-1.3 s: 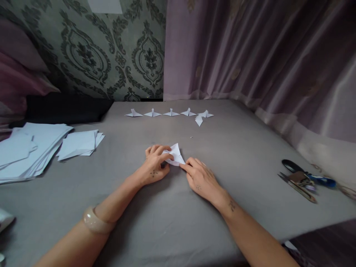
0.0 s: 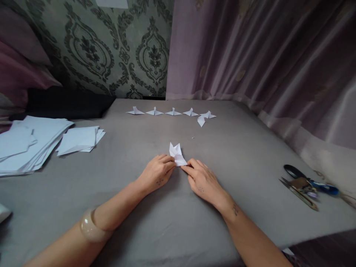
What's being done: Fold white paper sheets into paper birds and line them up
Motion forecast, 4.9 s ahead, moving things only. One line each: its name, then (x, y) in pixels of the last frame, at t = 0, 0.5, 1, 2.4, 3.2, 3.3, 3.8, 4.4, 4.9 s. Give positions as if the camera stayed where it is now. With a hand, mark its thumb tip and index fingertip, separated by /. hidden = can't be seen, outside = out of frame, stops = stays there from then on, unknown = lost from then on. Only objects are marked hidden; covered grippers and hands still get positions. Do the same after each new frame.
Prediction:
left hand: (174, 167)/(178, 167) (173, 168)/(179, 170) (174, 168)/(181, 167) (165, 163)/(174, 166) (166, 168)/(184, 169) (166, 169)/(185, 169) (167, 160)/(172, 152) (176, 170)/(175, 169) (177, 162)/(173, 164)
right hand: (192, 173)/(180, 169) (190, 165)/(186, 164) (188, 163)/(187, 163) (188, 168)/(184, 169) (197, 165)/(194, 167) (197, 165)/(193, 166) (187, 164)/(184, 165) (189, 168)/(186, 168) (190, 166)/(190, 167)

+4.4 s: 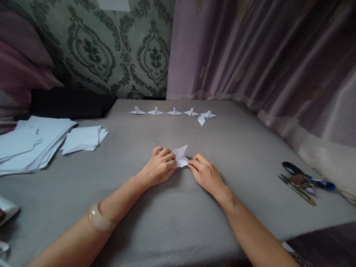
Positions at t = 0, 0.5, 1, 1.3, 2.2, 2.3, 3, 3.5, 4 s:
left hand: (178, 167)/(176, 167) (178, 160)/(174, 162) (179, 160)/(174, 162) (174, 162)/(173, 154) (175, 162)/(177, 149) (178, 163)/(179, 156) (173, 156)/(172, 163) (173, 161)/(178, 163) (177, 158)/(176, 147)
right hand: (190, 166)/(188, 166) (191, 164)/(191, 165) (193, 166)/(183, 165) (192, 169)/(183, 167) (194, 169)/(182, 162) (193, 169)/(183, 163) (193, 169)/(183, 163) (193, 169)/(181, 163) (193, 172)/(181, 168)

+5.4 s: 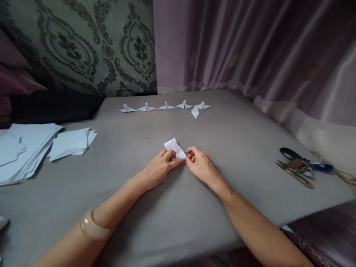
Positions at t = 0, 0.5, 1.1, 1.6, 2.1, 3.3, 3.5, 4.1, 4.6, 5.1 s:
left hand: (169, 164)/(186, 160) (168, 160)/(174, 158) (166, 146)/(166, 141) (169, 155)/(171, 147) (166, 153)/(169, 140) (171, 152)/(170, 146) (174, 154)/(171, 147) (171, 154)/(170, 146) (173, 155)/(176, 151) (171, 157)/(176, 154)
right hand: (188, 158)/(185, 153) (186, 158)/(183, 159) (188, 150)/(190, 137) (189, 153)/(184, 148) (189, 156)/(187, 154) (187, 153)/(187, 150) (187, 153)/(186, 151) (185, 155)/(185, 154) (188, 155)/(185, 154) (186, 160)/(183, 145)

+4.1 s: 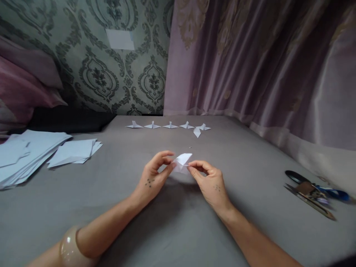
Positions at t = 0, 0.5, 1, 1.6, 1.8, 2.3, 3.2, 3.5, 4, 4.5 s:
partly folded white paper: (182, 162) (184, 163) (183, 162) (188, 172) (189, 173) (183, 174) stops
left hand: (175, 164)/(175, 157) (177, 167)/(180, 163) (176, 168)/(181, 165) (177, 172)/(183, 172) (177, 172)/(184, 173) (176, 168)/(180, 165) (180, 171)/(179, 170) (181, 169)/(181, 175) (183, 174)/(180, 173) (186, 174)/(183, 164)
right hand: (190, 167)/(189, 166) (192, 166)/(190, 166) (190, 173)/(188, 157) (192, 166)/(186, 165) (193, 167)/(187, 169) (192, 170)/(189, 159) (189, 171)/(188, 172) (188, 172)/(188, 170) (190, 171)/(187, 172) (187, 171)/(184, 168)

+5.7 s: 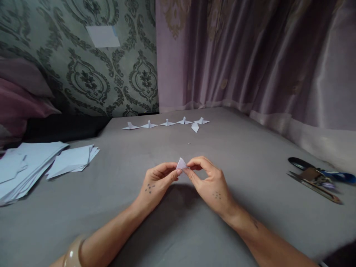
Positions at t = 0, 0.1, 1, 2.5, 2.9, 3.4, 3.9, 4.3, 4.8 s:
partly folded white paper: (181, 165) (182, 166) (176, 162) (174, 162) (174, 163) (175, 167) (173, 169) (170, 165) (170, 164)
left hand: (183, 171)/(182, 168) (183, 171)/(183, 167) (176, 167)/(174, 166) (174, 166)/(173, 166) (172, 167)/(174, 167) (173, 168)/(176, 169) (175, 168)/(173, 165) (171, 162)/(171, 166) (165, 161)/(169, 163)
right hand: (186, 168)/(187, 169) (186, 169)/(187, 170) (179, 166)/(182, 166) (177, 163)/(179, 157) (180, 165)/(173, 165) (181, 167)/(176, 169) (179, 163)/(182, 153) (173, 164)/(172, 166) (179, 162)/(171, 163)

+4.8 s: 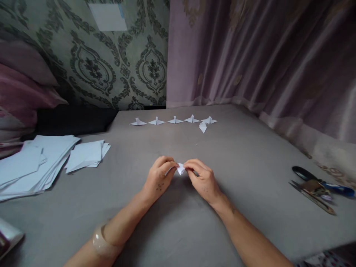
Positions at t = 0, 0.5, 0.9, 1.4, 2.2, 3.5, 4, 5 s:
left hand: (176, 166)/(179, 167) (173, 176)/(178, 171) (173, 172)/(178, 170) (175, 166)/(175, 169) (175, 167)/(180, 168) (175, 164)/(180, 167) (183, 168)/(180, 166) (175, 174)/(180, 171)
right hand: (189, 168)/(182, 167) (186, 175)/(180, 169) (185, 170)/(181, 172) (184, 167)/(183, 170) (186, 168)/(182, 167) (190, 165)/(189, 161) (186, 169)/(183, 168) (190, 174)/(182, 169)

